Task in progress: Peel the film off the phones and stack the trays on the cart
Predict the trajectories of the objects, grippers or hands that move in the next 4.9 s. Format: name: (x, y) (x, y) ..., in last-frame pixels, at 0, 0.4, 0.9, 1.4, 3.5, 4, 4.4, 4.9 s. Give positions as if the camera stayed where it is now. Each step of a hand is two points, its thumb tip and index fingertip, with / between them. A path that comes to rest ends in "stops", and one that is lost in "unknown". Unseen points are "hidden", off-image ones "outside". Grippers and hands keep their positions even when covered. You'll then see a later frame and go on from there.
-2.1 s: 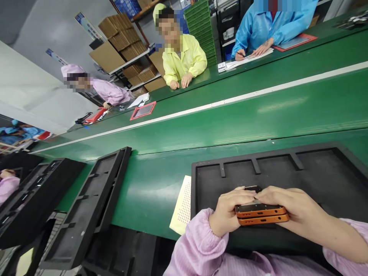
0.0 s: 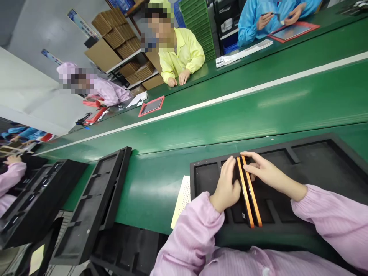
orange-edged phone: (246, 192) (240, 193) (238, 193) (238, 192) (267, 222) (254, 226) (271, 181) hidden
orange-edged phone: (252, 192) (250, 193) (250, 193) (248, 193) hidden hidden (231, 203) (266, 232)
left hand: (235, 181)/(239, 159) (238, 170)/(234, 158) (237, 171)/(234, 158) (238, 169)/(234, 158) (270, 247)/(270, 220) (235, 196)/(244, 189) (228, 202)/(229, 192) (275, 238)/(269, 220)
right hand: (242, 164)/(237, 156) (241, 167)/(239, 159) (241, 168)/(238, 159) (240, 169)/(238, 159) outside (253, 184)/(265, 185) (262, 165)/(265, 167) (248, 175)/(241, 169)

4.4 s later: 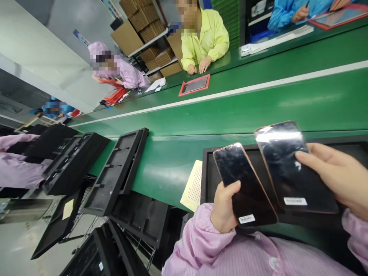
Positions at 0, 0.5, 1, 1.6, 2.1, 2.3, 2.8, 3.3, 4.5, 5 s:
orange-edged phone: (293, 167) hidden hidden hidden (221, 185) (218, 180) (249, 215) (222, 175) (215, 177) (215, 177)
orange-edged phone: (246, 185) (280, 212) (278, 205) (269, 189) (279, 186) (282, 189) (282, 193) (288, 179) (298, 196) (284, 199)
left hand: (244, 182)/(244, 177) (291, 216)/(283, 205) (270, 185)/(270, 204) (256, 177)/(264, 179) (207, 168)/(218, 168) (210, 174)/(217, 169) (267, 232)/(262, 201) (224, 179)/(218, 156) (259, 216)/(259, 233) (254, 219)/(260, 233)
right hand: (285, 153)/(285, 157) (272, 157)/(263, 153) (309, 232)/(280, 228) (271, 162)/(272, 165) (277, 173)/(275, 158) (282, 175)/(277, 159) (287, 185)/(284, 164) (299, 173)/(302, 150) unknown

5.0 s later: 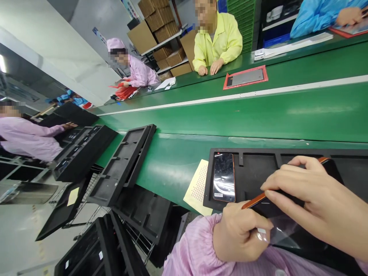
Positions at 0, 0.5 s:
right hand: (268, 189)/(266, 199) (303, 252)/(295, 267)

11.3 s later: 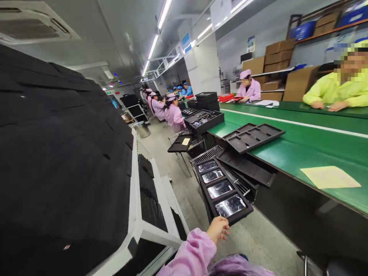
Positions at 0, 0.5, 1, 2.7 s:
black tray with four phones: (220, 188) (220, 184) (220, 180) (218, 184)
empty black slotted tray: (253, 137) (253, 137) (255, 136) (244, 161)

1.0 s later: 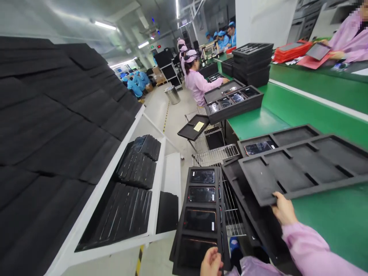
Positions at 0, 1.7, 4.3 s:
black tray with four phones: (200, 219) (190, 212) hidden
empty black slotted tray: (305, 165) (254, 201) (254, 201)
left hand: (221, 250)/(218, 249) (187, 215)/(180, 210) outside
right hand: (267, 187)/(267, 187) (231, 230)/(235, 231) unknown

